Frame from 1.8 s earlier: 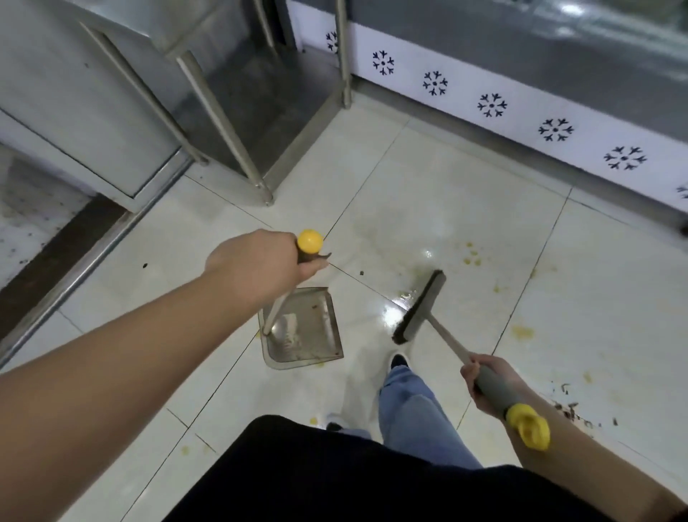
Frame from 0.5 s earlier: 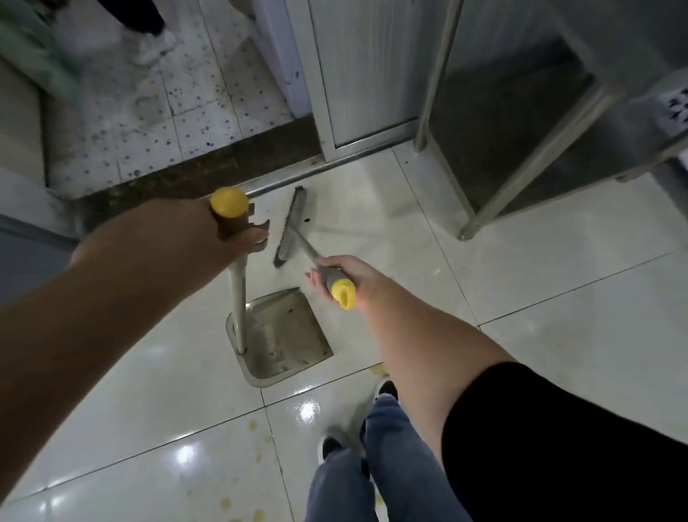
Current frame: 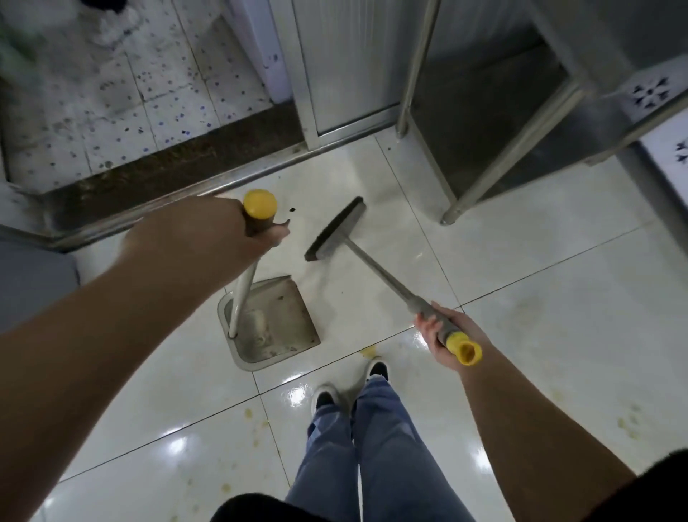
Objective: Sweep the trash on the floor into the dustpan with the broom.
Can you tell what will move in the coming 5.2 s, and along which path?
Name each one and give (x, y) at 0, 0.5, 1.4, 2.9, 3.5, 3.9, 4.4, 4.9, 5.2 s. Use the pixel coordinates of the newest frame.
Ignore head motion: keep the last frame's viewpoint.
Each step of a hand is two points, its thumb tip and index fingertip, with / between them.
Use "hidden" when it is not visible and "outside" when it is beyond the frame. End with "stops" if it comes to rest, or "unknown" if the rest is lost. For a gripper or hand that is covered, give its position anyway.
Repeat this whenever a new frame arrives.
grey broom with yellow-tipped handle: (331, 264) (359, 286) (494, 429) outside outside outside outside outside outside
long-handled translucent grey dustpan: (268, 321) (240, 343) (414, 394) outside outside outside outside outside outside
left hand: (288, 227)/(239, 247) (253, 246)/(207, 252) (510, 340)/(458, 320) outside outside outside outside outside outside

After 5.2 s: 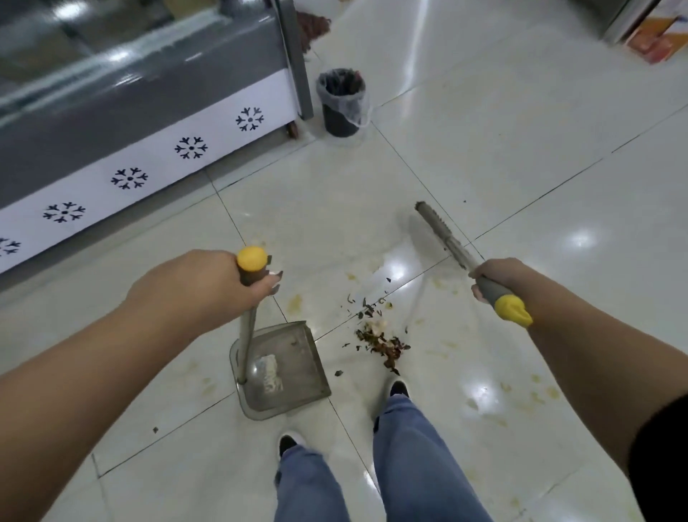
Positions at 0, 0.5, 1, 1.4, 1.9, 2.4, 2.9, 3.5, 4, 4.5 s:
grey broom with yellow-tipped handle: (462, 258) (444, 302) (439, 340) (395, 316) (434, 385) (447, 418) (418, 407) (450, 464) (397, 430) (460, 439)
long-handled translucent grey dustpan: (277, 368) (300, 332) (245, 414) (233, 405) (233, 430) (243, 452) (272, 432) (274, 457) (270, 466) (271, 482)
pile of brown and white trash scraps: (378, 336) (378, 336) (378, 336) (378, 336) (372, 357) (354, 420) (374, 388) (382, 399) (374, 387) (371, 414)
left hand: (281, 277)/(228, 298) (320, 265)/(269, 287) (264, 326)/(215, 348) (254, 325)/(205, 346) (264, 326)/(215, 347) (291, 329)/(238, 345) (300, 323)/(244, 344) (305, 334)/(251, 365) (273, 366)/(208, 388) (282, 373)/(227, 402)
right hand: (472, 279)/(473, 274) (448, 341)/(442, 335) (481, 383)/(474, 375) (415, 338)/(412, 316) (480, 434)/(469, 408) (455, 442)/(458, 445) (422, 431)/(435, 430) outside/(475, 502) (421, 457)/(424, 455) (500, 511)/(474, 451)

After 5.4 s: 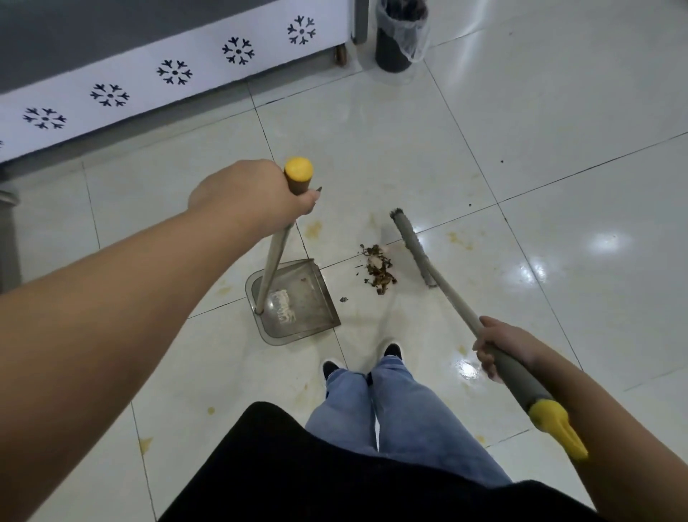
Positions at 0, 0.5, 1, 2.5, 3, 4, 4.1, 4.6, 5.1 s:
grey broom with yellow-tipped handle: (462, 309) (349, 336) (396, 319) (381, 300) (405, 341) (423, 373) (422, 372) (414, 317) (352, 235)
long-handled translucent grey dustpan: (290, 301) (279, 300) (230, 323) (237, 397) (242, 421) (262, 515) outside outside (384, 383)
pile of brown and white trash scraps: (377, 269) (316, 291) (258, 312) (255, 384) (246, 430) outside outside outside (411, 384)
left hand: (318, 187)/(273, 206) (277, 204)/(232, 227) (217, 231)/(166, 258) (13, 433)/outside outside outside outside outside (313, 404)/(379, 458)
right hand: (474, 349)/(470, 337) (345, 388)/(342, 371) (434, 353)/(414, 333) (419, 307)/(425, 309) (415, 340)/(416, 353) (430, 375)/(439, 390) (430, 374)/(439, 390) (436, 322)/(443, 329) (353, 227)/(364, 228)

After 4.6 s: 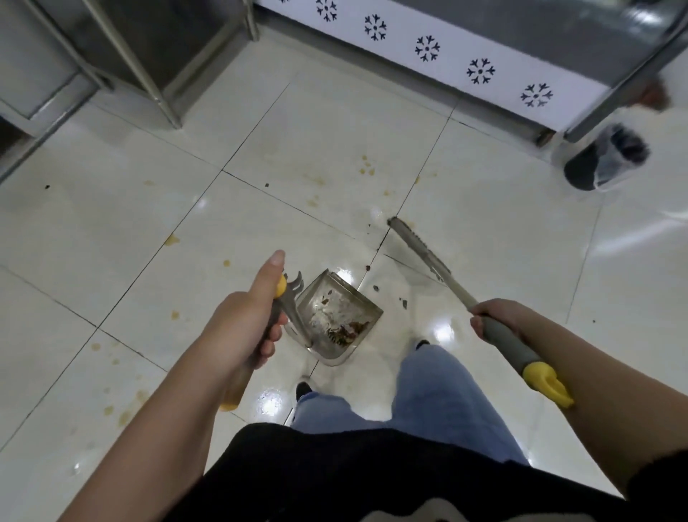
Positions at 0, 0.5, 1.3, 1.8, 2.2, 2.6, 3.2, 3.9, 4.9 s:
grey broom with yellow-tipped handle: (460, 293) (461, 218) (435, 231) (463, 257) (453, 250) (491, 280) (506, 290) (458, 301) (479, 365)
long-handled translucent grey dustpan: (334, 317) (448, 253) (437, 318) (434, 325) (439, 324) (456, 308) (408, 332) (368, 337) (401, 321)
pile of brown and white trash scraps: (344, 333) (462, 263) (453, 326) (450, 333) (455, 332) (472, 316) (420, 346) (379, 352) (409, 335)
left hand: (282, 246)/(281, 318) (405, 216)/(409, 281) (386, 255)/(403, 332) (377, 269)/(398, 343) (372, 258)/(398, 327) (394, 231)/(426, 300) (343, 191)/(345, 277) (345, 214)/(327, 284) (401, 186)/(379, 249)
right hand: (470, 311)/(472, 318) (466, 215)/(475, 219) (458, 232)/(460, 239) (488, 259)/(500, 260) (478, 258)/(482, 263) (524, 288)/(531, 289) (518, 291)/(528, 297) (464, 316)/(488, 320) (480, 395)/(475, 406)

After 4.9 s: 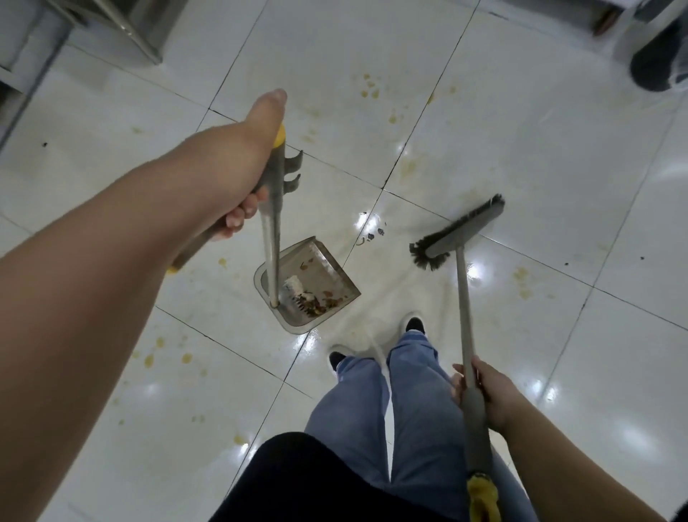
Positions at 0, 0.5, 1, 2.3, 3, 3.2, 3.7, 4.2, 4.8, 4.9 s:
grey broom with yellow-tipped handle: (466, 323) (487, 308) (509, 292) (433, 295) (405, 322) (418, 306) (493, 227) (473, 292) (455, 295) (441, 311)
long-handled translucent grey dustpan: (305, 286) (324, 286) (293, 280) (207, 313) (211, 318) (203, 328) (227, 309) (274, 294) (284, 310) (270, 324)
pile of brown and white trash scraps: (316, 303) (336, 301) (305, 297) (222, 332) (227, 335) (219, 346) (242, 326) (291, 311) (301, 328) (286, 342)
left hand: (288, 84)/(264, 187) (322, 76)/(289, 208) (300, 83)/(277, 187) (141, 166)/(134, 268) (144, 160)/(143, 258) (141, 171)/(135, 273) (197, 138)/(192, 243) (253, 117)/(246, 218) (218, 180)/(207, 272) (202, 190)/(195, 284)

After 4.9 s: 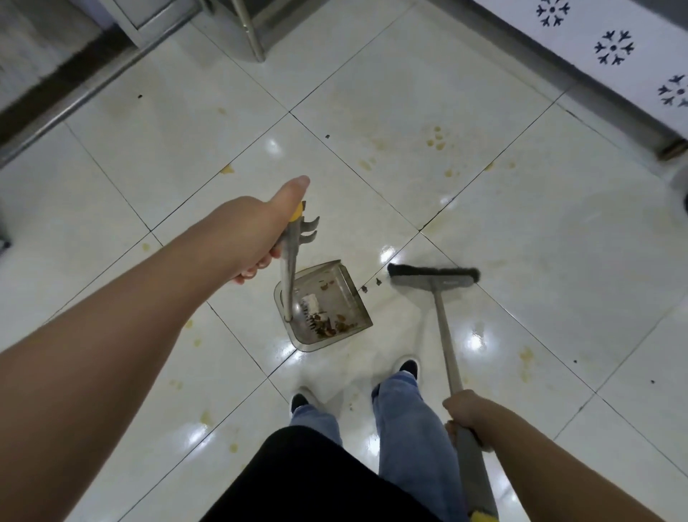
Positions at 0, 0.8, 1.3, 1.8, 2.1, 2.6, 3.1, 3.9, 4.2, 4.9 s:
grey broom with yellow-tipped handle: (449, 357) (379, 402) (341, 483) outside outside outside outside outside outside outside
long-handled translucent grey dustpan: (321, 306) (117, 433) (156, 435) outside outside outside outside outside outside outside
pile of brown and white trash scraps: (329, 325) (126, 454) (167, 455) outside outside outside outside outside outside outside
left hand: (308, 181)/(276, 252) (112, 291)/(124, 374) (139, 279)/(126, 356) (178, 383)/(179, 412) unknown
right hand: (447, 408)/(440, 414) (382, 458)/(383, 465) outside outside outside outside outside outside outside outside

